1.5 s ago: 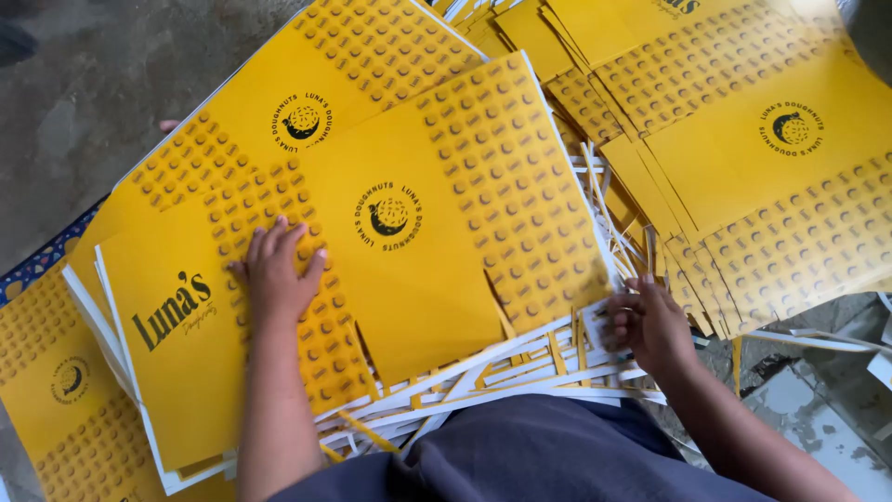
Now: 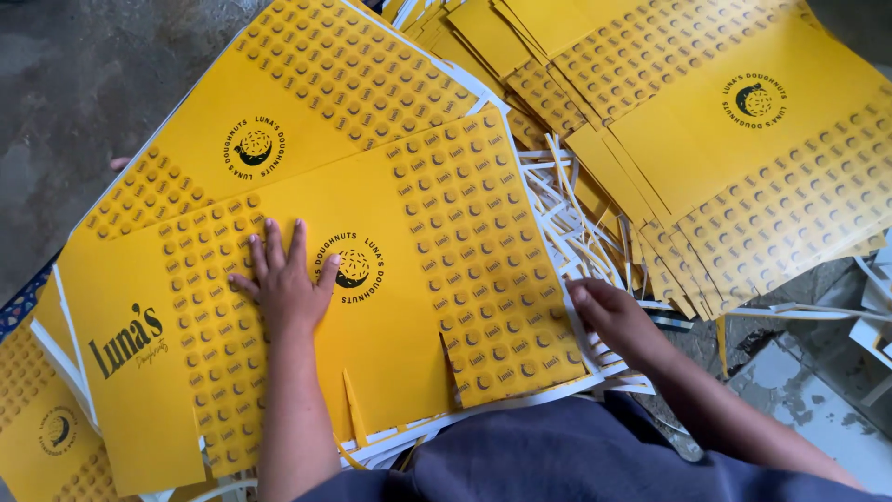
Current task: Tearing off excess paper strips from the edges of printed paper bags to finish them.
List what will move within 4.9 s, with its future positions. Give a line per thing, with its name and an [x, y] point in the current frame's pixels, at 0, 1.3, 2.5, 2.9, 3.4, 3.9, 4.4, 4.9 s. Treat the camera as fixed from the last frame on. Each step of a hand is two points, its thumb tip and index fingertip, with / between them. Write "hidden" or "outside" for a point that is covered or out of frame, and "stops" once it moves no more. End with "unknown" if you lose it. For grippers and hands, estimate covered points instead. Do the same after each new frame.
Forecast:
yellow printed paper bag sheet: [332, 297] [317, 298] [307, 305] [314, 311] [313, 302] [533, 133] [752, 106] [749, 81]
white paper edge strip: [553, 258] [535, 228] [544, 213] [553, 200] hidden hidden hidden hidden
left hand: [334, 256]/[299, 224] [331, 257]/[298, 226] [335, 259]/[303, 228] [337, 263]/[303, 230] [340, 262]/[303, 228] [431, 260]/[403, 203] [430, 267]/[404, 216] [356, 288]/[320, 242]
right hand: [571, 293]/[556, 297] [520, 219]/[517, 207] [523, 158]/[519, 147] [544, 132]/[536, 144] [521, 245]/[520, 231] [787, 209]/[784, 212] [836, 269]/outside [662, 214]/[679, 189]

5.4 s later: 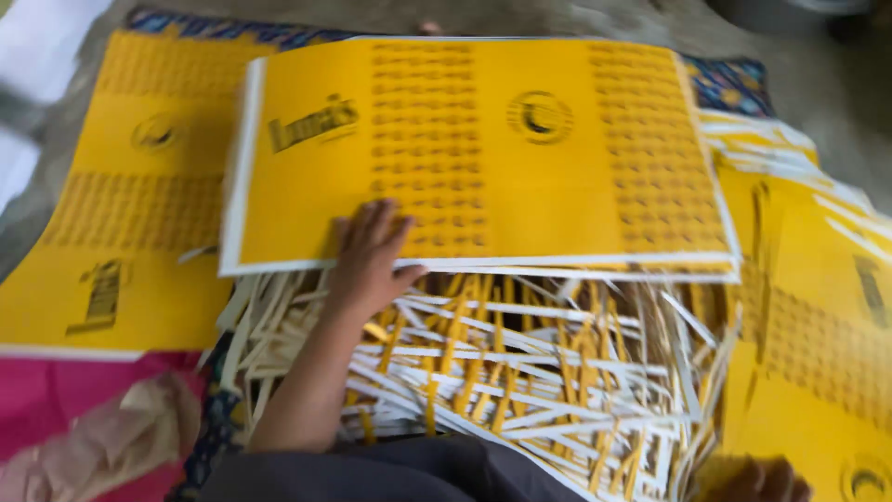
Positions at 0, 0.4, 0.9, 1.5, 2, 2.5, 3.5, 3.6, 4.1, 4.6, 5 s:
yellow printed paper bag sheet: [474, 153] [474, 153] [474, 153] [474, 153] [474, 153] [474, 153] [509, 146] [509, 146] [507, 194] [513, 188] [523, 262]
left hand: [423, 271]/[411, 220] [365, 274]/[352, 232] [349, 283]/[350, 249] [376, 263]/[373, 253] [397, 260]/[395, 254] [393, 267]/[397, 263] [390, 267]/[396, 267] [392, 267]/[397, 265] [385, 252]/[366, 234] [282, 283]/[296, 243] [229, 296]/[274, 260]
right hand: [749, 424]/[777, 413] [687, 316]/[710, 294] [449, 273]/[448, 226] [466, 276]/[467, 239] [494, 273]/[492, 230] [493, 271]/[484, 240] [496, 266]/[488, 243] [494, 264]/[488, 242] [510, 215]/[501, 219] [587, 332]/[548, 344] [555, 418]/[546, 413]

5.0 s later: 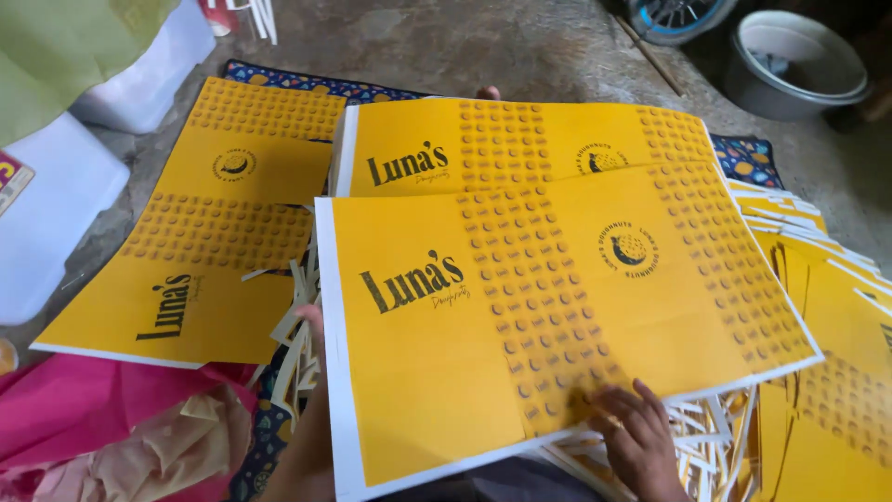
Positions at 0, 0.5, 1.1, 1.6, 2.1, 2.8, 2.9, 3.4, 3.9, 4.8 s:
yellow printed paper bag sheet: [557, 286] [556, 232] [566, 214] [562, 202] [567, 208] [578, 211] [579, 211] [584, 206] [594, 206] [594, 216]
white paper edge strip: hidden hidden [436, 311] [429, 319] [452, 318] [431, 316] [425, 317] [445, 309] [435, 291] [411, 286]
left hand: [291, 315]/[328, 283] [450, 366]/[444, 349] [415, 292]/[414, 300] [410, 310]/[416, 318] [456, 323]/[449, 337] [444, 322]/[444, 343] [437, 324]/[438, 343] [464, 333]/[443, 355] [443, 324]/[433, 344] [423, 315]/[421, 321]
right hand: [603, 424]/[593, 420] [673, 304]/[669, 293] [497, 249]/[498, 218] [486, 239]/[489, 212] [483, 226]/[488, 203] [485, 215]/[492, 193] [484, 218]/[492, 193] [555, 229]/[559, 209] [550, 217]/[558, 200] [543, 216]/[556, 201]

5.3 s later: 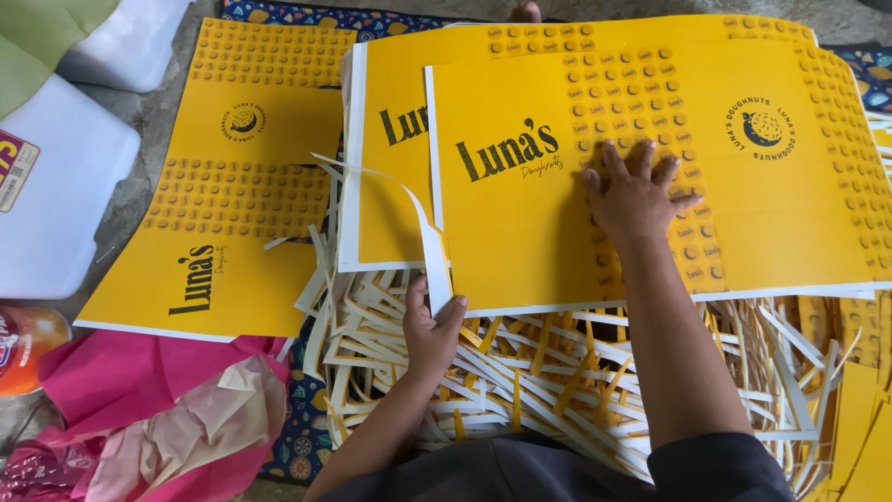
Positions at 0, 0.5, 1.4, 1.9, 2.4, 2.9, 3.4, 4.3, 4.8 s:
yellow printed paper bag sheet: [655, 165] [658, 165] [665, 176] [670, 187] [664, 225] [648, 234] [658, 228] [584, 222] [581, 224]
white paper edge strip: [435, 262] [437, 271] [421, 214] [601, 316] [616, 350] [620, 368] [648, 383] [666, 406] [679, 411]
left hand: [462, 302]/[436, 280] [474, 311]/[446, 283] [509, 294]/[485, 249] [586, 232]/[583, 191] [557, 245]/[558, 213] [543, 240]/[535, 210] [525, 241]/[526, 207] [627, 256]/[614, 211] [615, 257]/[605, 214]
right hand: [590, 169]/[609, 144] [592, 168]/[609, 145] [606, 260]/[588, 256] [611, 301]/[601, 314] [656, 342]/[618, 341] [632, 358]/[618, 377] [694, 384]/[656, 386] [665, 402]/[644, 430] [705, 441]/[675, 456]

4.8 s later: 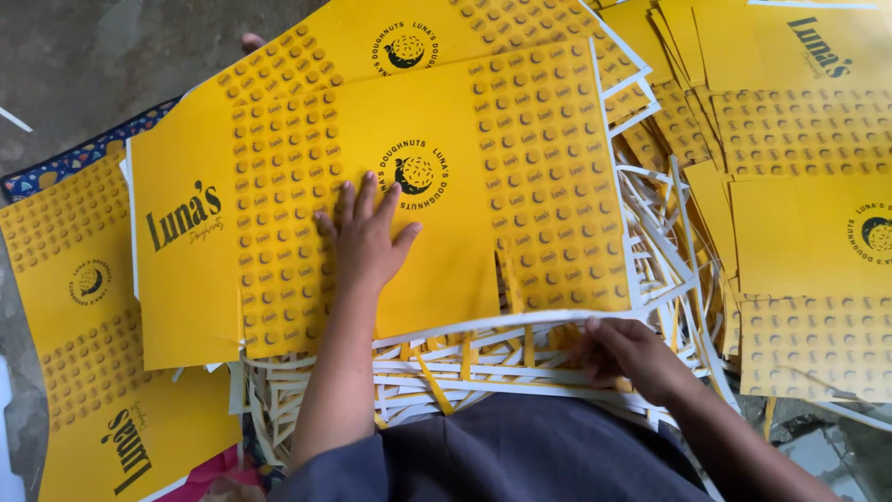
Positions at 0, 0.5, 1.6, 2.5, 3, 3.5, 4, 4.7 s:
yellow printed paper bag sheet: [376, 209] [378, 219] [376, 221] [373, 228] [373, 236] stops
white paper edge strip: [523, 319] [631, 290] [617, 291] [614, 276] [619, 264] [622, 252] [620, 236] [618, 235]
left hand: [418, 219]/[396, 187] [415, 233]/[394, 198] [406, 238]/[395, 209] [402, 243]/[395, 218] stops
right hand: [584, 321]/[575, 346] [606, 307]/[608, 327] [596, 319]/[605, 329] [586, 295]/[603, 302] [593, 273]/[597, 282] [587, 257]/[598, 263] [609, 211]/[629, 185] [633, 205]/[635, 188]

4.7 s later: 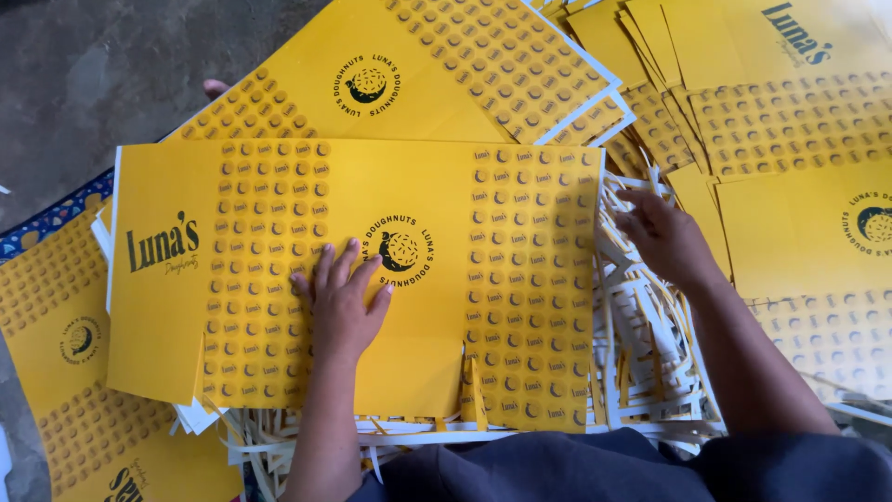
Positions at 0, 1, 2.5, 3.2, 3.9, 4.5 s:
yellow printed paper bag sheet: [355, 279] [353, 275] [523, 145] [811, 189] [845, 162] [805, 140]
left hand: [387, 286]/[379, 261] [388, 288]/[377, 261] [369, 285]/[322, 247] [470, 290]/[456, 240] [386, 294]/[349, 249] [346, 329]/[311, 293]
right hand: [621, 220]/[622, 202] [590, 172]/[606, 149] [829, 247]/[816, 244] [861, 343]/outside [777, 300]/[800, 279] [779, 259]/[809, 249]

